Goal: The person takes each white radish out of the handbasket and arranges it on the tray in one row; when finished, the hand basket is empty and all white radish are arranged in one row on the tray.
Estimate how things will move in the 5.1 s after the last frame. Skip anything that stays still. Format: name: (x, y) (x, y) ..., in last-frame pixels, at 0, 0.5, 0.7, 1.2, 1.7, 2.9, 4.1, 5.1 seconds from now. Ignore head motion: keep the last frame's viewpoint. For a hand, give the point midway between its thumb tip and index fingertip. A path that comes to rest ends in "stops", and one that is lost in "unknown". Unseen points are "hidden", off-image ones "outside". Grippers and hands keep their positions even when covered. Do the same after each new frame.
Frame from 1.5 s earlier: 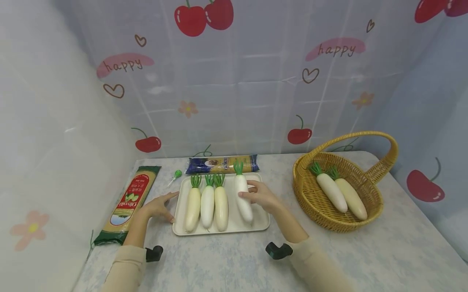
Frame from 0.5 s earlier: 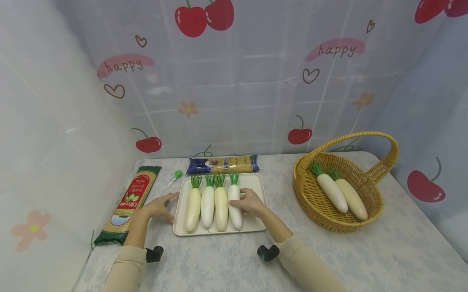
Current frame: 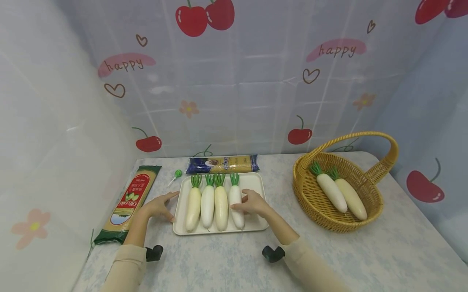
cream radish with green top: (351, 199) (351, 199) (351, 199) (351, 199) (351, 199) (351, 199) (350, 197) (350, 181)
right hand: (239, 200) (256, 200) (271, 199) (323, 188) (345, 172) (342, 175) (343, 186) (346, 169)

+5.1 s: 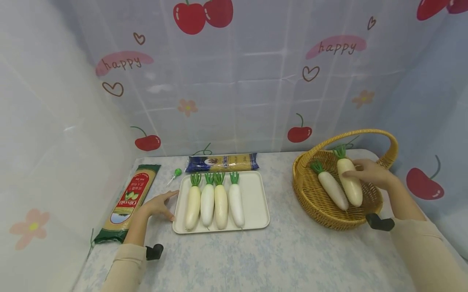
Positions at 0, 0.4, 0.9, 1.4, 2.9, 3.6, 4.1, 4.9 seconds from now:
cream radish with green top: (350, 180) (358, 188) (358, 206) (350, 221) (280, 207) (260, 196) (253, 197) (248, 203)
right hand: (346, 168) (359, 173) (359, 191) (350, 203) (280, 192) (260, 184) (254, 186) (248, 193)

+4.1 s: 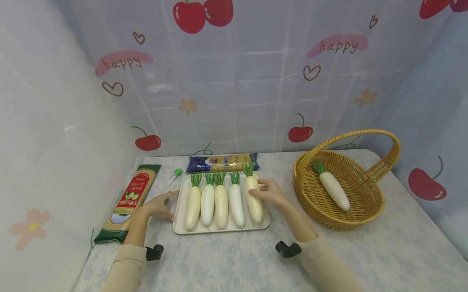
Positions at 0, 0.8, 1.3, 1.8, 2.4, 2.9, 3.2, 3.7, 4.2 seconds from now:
cream radish with green top: (254, 198) (248, 204) (245, 205) stops
right hand: (255, 187) (249, 193) (247, 193) (246, 193) (245, 194) (250, 193) (259, 192) (289, 196) (326, 180)

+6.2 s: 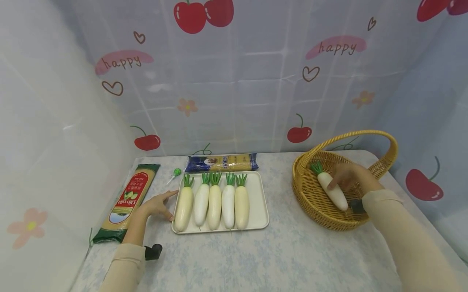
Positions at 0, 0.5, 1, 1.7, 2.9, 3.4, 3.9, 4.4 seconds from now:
white radish with green top: (333, 190) (334, 189) (332, 180) (340, 176) (348, 214) (335, 224) (303, 219) (281, 203)
right hand: (330, 186) (331, 186) (330, 174) (341, 168) (350, 204) (335, 215) (303, 209) (283, 194)

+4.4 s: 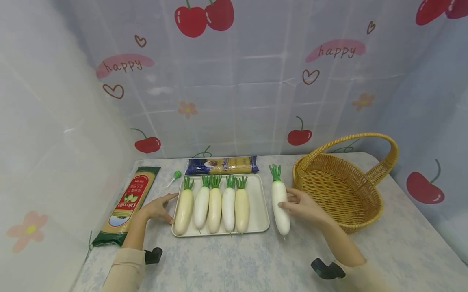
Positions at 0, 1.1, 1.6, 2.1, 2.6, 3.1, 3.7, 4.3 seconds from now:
white radish with green top: (281, 206) (256, 204) (252, 206) stops
right hand: (284, 196) (259, 197) (255, 198) (254, 199) (258, 200) stops

